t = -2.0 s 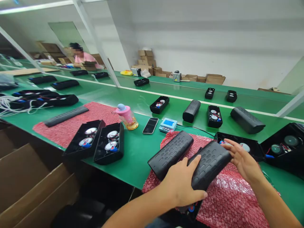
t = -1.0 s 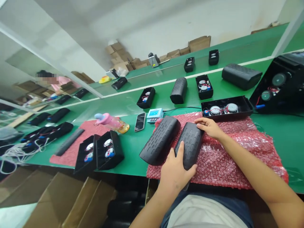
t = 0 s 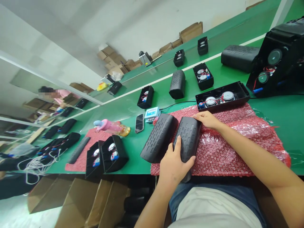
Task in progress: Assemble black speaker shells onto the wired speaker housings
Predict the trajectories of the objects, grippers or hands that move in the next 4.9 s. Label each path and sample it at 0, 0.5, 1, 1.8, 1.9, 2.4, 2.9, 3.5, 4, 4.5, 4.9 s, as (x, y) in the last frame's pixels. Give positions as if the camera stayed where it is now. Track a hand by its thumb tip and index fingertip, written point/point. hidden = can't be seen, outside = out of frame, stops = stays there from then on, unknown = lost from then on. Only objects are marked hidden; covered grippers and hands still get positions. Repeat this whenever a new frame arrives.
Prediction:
black textured speaker shell: (187, 138) (187, 138) (189, 138) (189, 152) (186, 157) (183, 154) (184, 145) stops
black textured speaker shell: (159, 137) (159, 137) (159, 137) (159, 137) (159, 137) (162, 135) (158, 136) (152, 132) (181, 84) (225, 95) (225, 96)
wired black speaker housing: (222, 98) (222, 98) (222, 98) (222, 98) (222, 98) (222, 98) (222, 98) (216, 100) (223, 101) stops
left hand: (190, 156)/(177, 136) (192, 157)/(179, 137) (193, 159)/(179, 137) (183, 156)/(172, 134) (163, 140)/(155, 124) (162, 140)/(155, 119) (157, 136)/(152, 118) (152, 130)/(151, 113) (186, 77)/(188, 66) (225, 105)/(236, 85) (224, 106)/(233, 86)
right hand: (192, 116)/(194, 122) (192, 117)/(197, 122) (193, 117)/(197, 122) (175, 133)/(171, 120) (174, 133)/(171, 120) (176, 128)/(177, 128) (207, 102)/(212, 91) (217, 102)/(214, 84) (246, 79)/(247, 73) (281, 66)/(276, 70) (277, 70)/(271, 75)

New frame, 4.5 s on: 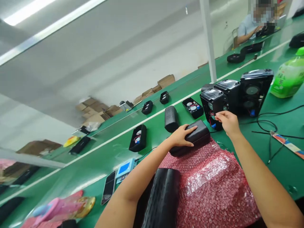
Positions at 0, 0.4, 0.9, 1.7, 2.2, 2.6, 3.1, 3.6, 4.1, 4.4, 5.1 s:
black textured speaker shell: (162, 198) (162, 198) (162, 198) (162, 198) (162, 198) (162, 198) (162, 226) stops
black textured speaker shell: (194, 134) (194, 135) (194, 134) (189, 135) (190, 135) (189, 135) (189, 134) (189, 134) (189, 134) stops
left hand: (194, 146)/(197, 127) (193, 147)/(196, 128) (194, 146)/(196, 128) (189, 146)/(193, 122) (189, 146)/(193, 122) (188, 146)/(192, 122) (185, 145)/(191, 124) (185, 144)/(191, 124) (186, 145)/(190, 123) (187, 145)/(190, 123) (184, 143)/(190, 123)
right hand: (216, 114)/(216, 115) (216, 115)/(216, 117) (214, 117)/(214, 119) (195, 140)/(191, 128) (195, 142)/(191, 128) (196, 142)/(192, 128) (174, 191)/(164, 185) (171, 196)/(160, 189) (170, 197)/(161, 189) (170, 196)/(160, 190) (168, 213)/(159, 192)

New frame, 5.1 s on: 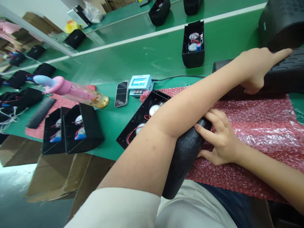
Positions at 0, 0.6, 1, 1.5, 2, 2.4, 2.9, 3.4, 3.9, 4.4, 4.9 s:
black textured speaker shell: (184, 158) (183, 155) (183, 154) (182, 155) (184, 152) (184, 152) (182, 153) (180, 150) (170, 133) hidden hidden
black textured speaker shell: (268, 71) (273, 71) (273, 68) (272, 69) (273, 69) (271, 69) (274, 68) (275, 68) (273, 68) (249, 38) (156, 17)
wired black speaker housing: (268, 87) (268, 87) (268, 87) (268, 87) (268, 87) (268, 87) (268, 87) (268, 87) (268, 87) (268, 23) (157, 26)
left hand: (242, 86)/(290, 49) (245, 89)/(291, 50) (246, 91)/(290, 49) (246, 91)/(291, 50) (249, 90)/(292, 49) (253, 90)/(294, 48) (251, 89)/(294, 48) (254, 88)/(294, 48) (251, 93)/(267, 54) (237, 58)/(242, 15) (164, 22)/(151, 22)
right hand: (197, 153)/(193, 129) (193, 156)/(191, 131) (192, 155)/(190, 133) (191, 155)/(185, 139) (192, 155)/(184, 141) (192, 155)/(184, 141) (192, 154)/(183, 141) (192, 154)/(183, 140) (183, 146)/(177, 128) unknown

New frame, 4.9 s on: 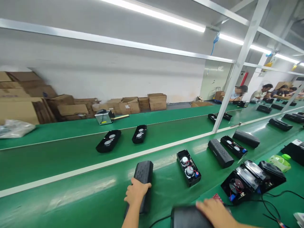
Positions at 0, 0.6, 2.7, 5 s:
black textured speaker shell: hidden (203, 151) (243, 154) (243, 154)
black textured speaker shell: (142, 181) (150, 174) (186, 160) (186, 160)
wired black speaker housing: (146, 196) (156, 187) hidden hidden
wired black speaker housing: (189, 167) (189, 167) outside outside
wired black speaker housing: (234, 146) (234, 146) outside outside
left hand: (149, 183)/(134, 181) (158, 171)/(143, 171) outside outside

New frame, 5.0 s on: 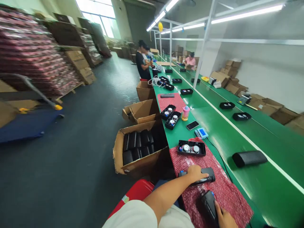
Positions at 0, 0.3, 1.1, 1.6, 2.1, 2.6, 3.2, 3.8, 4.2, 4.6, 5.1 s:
wired black speaker housing: (199, 176) (202, 176) (201, 179) (202, 181) stops
wired black speaker housing: (210, 208) (215, 217) (220, 224) (222, 227) (223, 227) outside stops
left hand: (209, 175)/(200, 173) (209, 176)/(201, 174) (195, 180)/(197, 179) (196, 181)/(197, 178) stops
right hand: (212, 209)/(213, 210) (218, 203)/(219, 218) (220, 220)/(221, 222) (220, 219)/(219, 221) (220, 219)/(220, 217) (220, 219)/(221, 217) (220, 218)/(221, 216) (220, 218)/(221, 216) (221, 219)/(221, 216) (220, 218)/(221, 216) (218, 217)/(221, 216)

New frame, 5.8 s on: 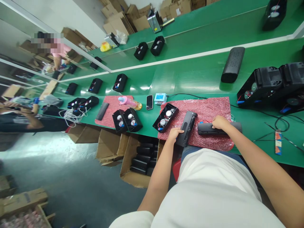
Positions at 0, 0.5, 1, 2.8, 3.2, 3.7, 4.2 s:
wired black speaker housing: (187, 129) (186, 128) (188, 128) (186, 120) stops
wired black speaker housing: (219, 129) (219, 129) (217, 134) (210, 116) (210, 116) hidden hidden
wired black speaker housing: (120, 121) (120, 121) (120, 121) (99, 119) (100, 119) (95, 123) (89, 133)
wired black speaker housing: (133, 120) (133, 120) (133, 120) (133, 120) (133, 120) (133, 123) (147, 129)
left hand: (184, 132)/(184, 129) (185, 132)/(184, 130) (186, 130)/(187, 129) (113, 120)/(110, 121) (115, 119)/(111, 121) (107, 123)/(109, 122) (97, 127)/(108, 128)
right hand: (213, 127)/(213, 125) (214, 129)/(213, 126) (223, 138)/(225, 139) (170, 121)/(172, 120) (165, 113)/(169, 107) (129, 125)/(128, 125) (139, 125)/(144, 129)

